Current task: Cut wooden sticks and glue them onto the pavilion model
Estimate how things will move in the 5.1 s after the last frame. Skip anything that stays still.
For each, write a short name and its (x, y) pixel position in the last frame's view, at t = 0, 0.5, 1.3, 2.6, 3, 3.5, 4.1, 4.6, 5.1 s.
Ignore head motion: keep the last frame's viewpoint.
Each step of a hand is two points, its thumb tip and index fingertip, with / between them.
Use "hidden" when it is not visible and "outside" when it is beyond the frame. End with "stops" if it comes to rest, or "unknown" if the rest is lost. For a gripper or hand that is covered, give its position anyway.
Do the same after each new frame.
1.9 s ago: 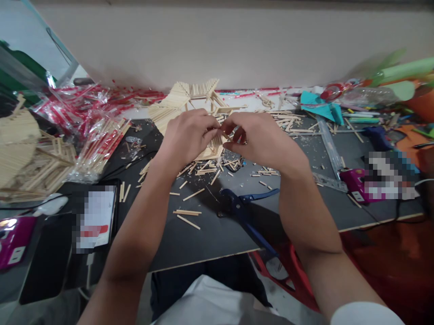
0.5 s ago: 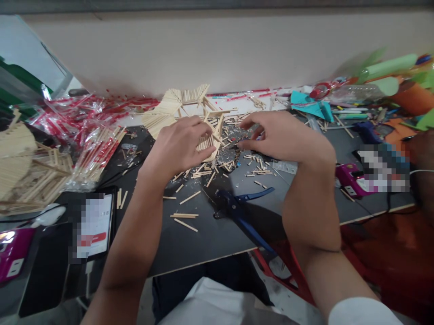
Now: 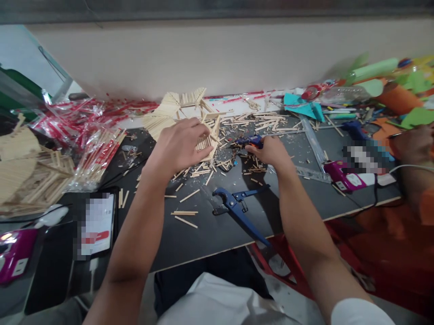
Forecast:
blue pipe cutter: (232, 204) (232, 204) (232, 204) (232, 204) (232, 204) (233, 204) (209, 194) (208, 196) (206, 196)
blue hot glue gun: (250, 140) (252, 142) (253, 141) (259, 149) stops
short wooden stick: hidden hidden hidden hidden (210, 186) (196, 181) (197, 184) stops
left hand: (210, 146)/(207, 139) (210, 146)/(207, 139) (210, 146)/(208, 139) (207, 148)/(209, 135) (206, 188)/(208, 186) (192, 187)/(197, 183) (195, 189)/(198, 189) (194, 191)/(198, 193) (191, 190)/(196, 193)

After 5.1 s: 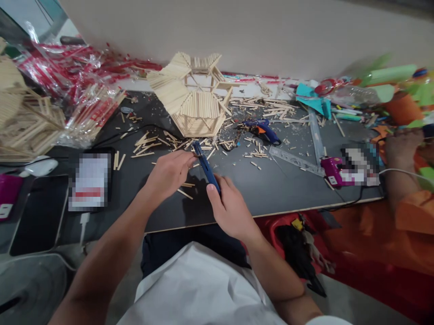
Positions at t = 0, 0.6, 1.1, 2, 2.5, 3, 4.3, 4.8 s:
blue pipe cutter: (206, 167) (207, 166) (204, 165) (224, 181) stops
blue hot glue gun: (264, 132) (264, 132) (264, 132) (264, 132) (258, 126) (298, 86) (252, 74) (252, 74)
short wooden stick: (197, 156) (197, 156) (196, 156) hidden hidden (183, 87) (190, 88) (190, 88)
left hand: (191, 159)/(196, 164) (189, 160)/(195, 166) (186, 159)/(194, 164) (199, 146)/(206, 131) (187, 87)/(187, 69) (190, 97)/(190, 95) (196, 98)/(195, 96) (197, 96)/(195, 96)
right hand: (210, 184)/(205, 176) (212, 182)/(206, 180) (209, 179)/(209, 189) (222, 186)/(241, 169) (253, 131)/(261, 132) (282, 97)/(285, 107) (252, 93)/(258, 94) (249, 96)/(261, 91)

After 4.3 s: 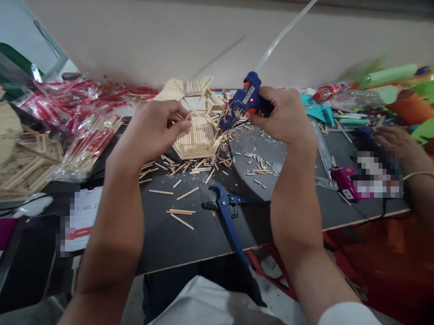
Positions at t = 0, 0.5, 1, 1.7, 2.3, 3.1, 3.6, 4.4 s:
blue hot glue gun: (246, 97) (246, 98) (247, 97) (247, 96) (248, 95) (258, 85) (268, 148) (268, 148)
short wooden stick: (183, 117) (182, 117) (182, 117) (181, 117) (180, 117) (179, 122) (203, 133) (217, 135)
left hand: (190, 126)/(188, 124) (191, 125)/(189, 123) (190, 126)/(189, 124) (191, 126)/(190, 124) (191, 126)/(189, 124) (191, 125)/(194, 128) (204, 132)/(210, 135) (211, 133)/(214, 138)
right hand: (248, 114)/(254, 115) (245, 118)/(257, 113) (241, 116)/(259, 113) (245, 115)/(259, 112) (247, 112)/(254, 111) (253, 108)/(260, 103) (259, 135)/(268, 129) (214, 146)/(217, 128)

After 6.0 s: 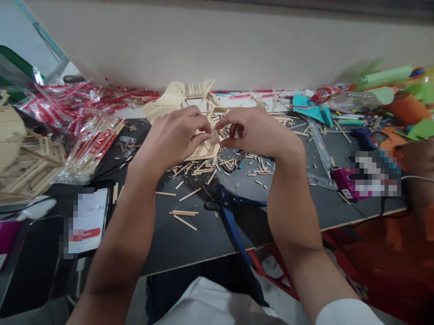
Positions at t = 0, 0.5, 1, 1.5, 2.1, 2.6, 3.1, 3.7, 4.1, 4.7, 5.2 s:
thin wooden stick: (165, 194) (165, 194) (165, 194) (165, 194) (165, 194) (165, 194) (169, 200) (160, 216) stops
thin wooden stick: hidden hidden hidden hidden hidden hidden hidden hidden hidden (179, 180) (242, 200)
left hand: (208, 135)/(210, 137) (210, 136)/(210, 137) (211, 136)/(212, 134) (210, 135)/(215, 132) (169, 180)/(172, 180) (173, 221)/(176, 209) (165, 207)/(169, 196) (140, 178)/(148, 171) (148, 173)/(150, 174) (188, 191)/(185, 182) (242, 206)/(236, 205)
right hand: (221, 144)/(216, 134) (220, 144)/(215, 138) (224, 146)/(214, 132) (229, 142)/(224, 128) (256, 174)/(253, 170) (251, 218)/(247, 217) (249, 216)/(244, 214) (249, 217)/(243, 214) (248, 217)/(243, 214) (250, 217)/(245, 215) (251, 206)/(245, 193)

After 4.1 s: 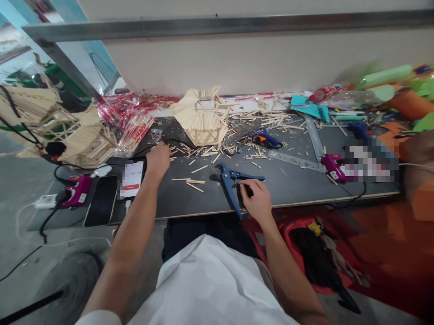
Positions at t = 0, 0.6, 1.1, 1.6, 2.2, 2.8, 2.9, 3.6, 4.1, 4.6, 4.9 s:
thin wooden stick: hidden (192, 147) (235, 166) (227, 159) (231, 145) (221, 123) (221, 124) (222, 123) (222, 122) (221, 122) (226, 119)
left hand: (170, 153)/(171, 155) (197, 152)/(196, 150) (234, 168)/(232, 171) (228, 157)/(227, 156) (223, 133)/(225, 137) (222, 131)/(227, 130) (222, 130)/(227, 129) (222, 129)/(227, 124) (221, 130)/(224, 126) (222, 131)/(223, 126) (223, 132)/(225, 128)
right hand: (243, 186)/(239, 184) (244, 185)/(240, 184) (240, 168)/(238, 162) (229, 165)/(229, 168) (236, 135)/(239, 140) (219, 121)/(224, 122) (220, 122)/(223, 122) (219, 123)/(223, 120) (218, 122)/(223, 121) (217, 122)/(223, 121) (223, 114)/(230, 118)

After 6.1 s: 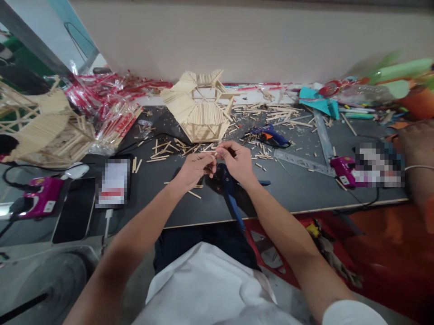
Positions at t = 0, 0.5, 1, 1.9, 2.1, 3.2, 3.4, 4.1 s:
left hand: (219, 157)/(215, 165) (216, 159)/(214, 167) (216, 160)/(215, 167) (213, 150)/(214, 153) (215, 161)/(215, 153) (208, 155)/(210, 153) (208, 155)/(213, 153) (211, 160)/(216, 156)
right hand: (217, 148)/(217, 151) (217, 148)/(216, 150) (217, 149)/(217, 151) (220, 147)/(217, 149) (220, 149)/(216, 151) (216, 155)/(215, 154) (216, 155)/(215, 153) (219, 158)/(215, 156)

